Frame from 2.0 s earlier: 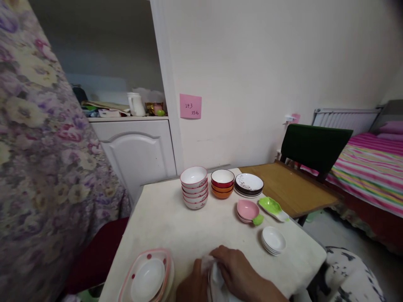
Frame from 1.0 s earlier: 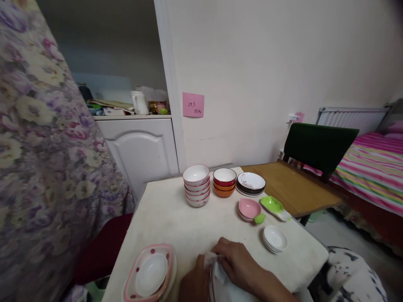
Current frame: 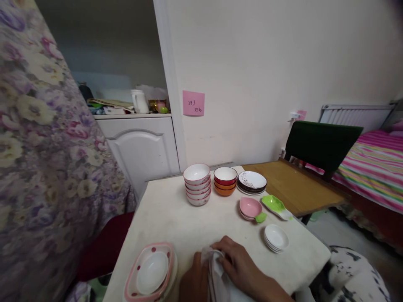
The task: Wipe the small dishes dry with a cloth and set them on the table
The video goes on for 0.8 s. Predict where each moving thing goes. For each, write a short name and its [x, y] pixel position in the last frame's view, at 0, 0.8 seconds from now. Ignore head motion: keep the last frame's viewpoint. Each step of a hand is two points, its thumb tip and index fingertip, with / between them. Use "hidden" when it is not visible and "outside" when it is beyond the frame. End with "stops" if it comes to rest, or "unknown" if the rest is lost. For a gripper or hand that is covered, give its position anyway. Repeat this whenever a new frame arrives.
right hand: [223, 260]/[212, 252] [217, 263]/[212, 260]

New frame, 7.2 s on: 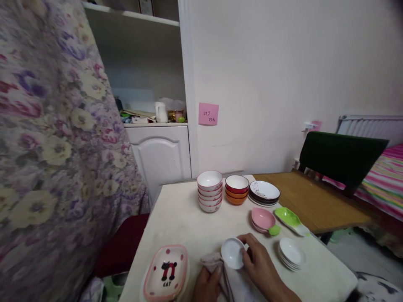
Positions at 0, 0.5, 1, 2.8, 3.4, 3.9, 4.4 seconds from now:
pale grey wiping cloth: [220, 270] [221, 275] [225, 273] hidden [227, 267] [227, 266] [229, 270]
small round white dish: [233, 253] [231, 256] [230, 260] [238, 259] [233, 257] [233, 257] [235, 261]
right hand: [243, 250]/[236, 246] [242, 254]/[233, 244] [237, 262]/[229, 259] [242, 267]/[231, 261] [238, 265]/[231, 250] [239, 264]/[234, 251] [241, 266]/[236, 260]

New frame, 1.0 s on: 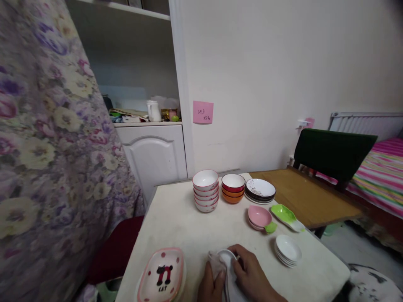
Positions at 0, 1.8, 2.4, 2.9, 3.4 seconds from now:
right hand: [234, 262]/[226, 260] [239, 267]/[228, 262] [235, 266]/[228, 250] [236, 264]/[230, 251] [238, 266]/[233, 260]

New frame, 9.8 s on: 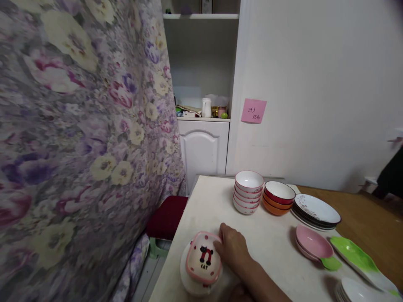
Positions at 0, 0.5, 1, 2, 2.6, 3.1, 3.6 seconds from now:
pale grey wiping cloth: hidden [256, 282] [254, 276] hidden [247, 274] [247, 270] [257, 273]
pink-rimmed square cat dish: [205, 257] [239, 235] [274, 265] hidden [269, 282] [269, 281] [274, 290]
right hand: [220, 242]/[221, 239] [252, 230]/[258, 238] [290, 269]/[284, 262] unknown

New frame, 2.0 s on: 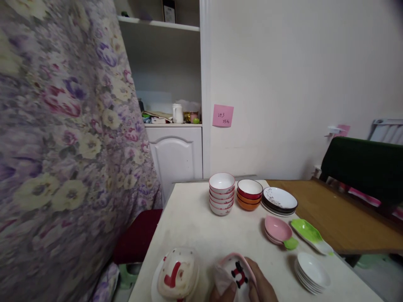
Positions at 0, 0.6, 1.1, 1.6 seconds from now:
pale grey wiping cloth: hidden [223, 280] [222, 275] [231, 276]
pink-rimmed square cat dish: hidden [242, 281] [241, 281] [246, 288]

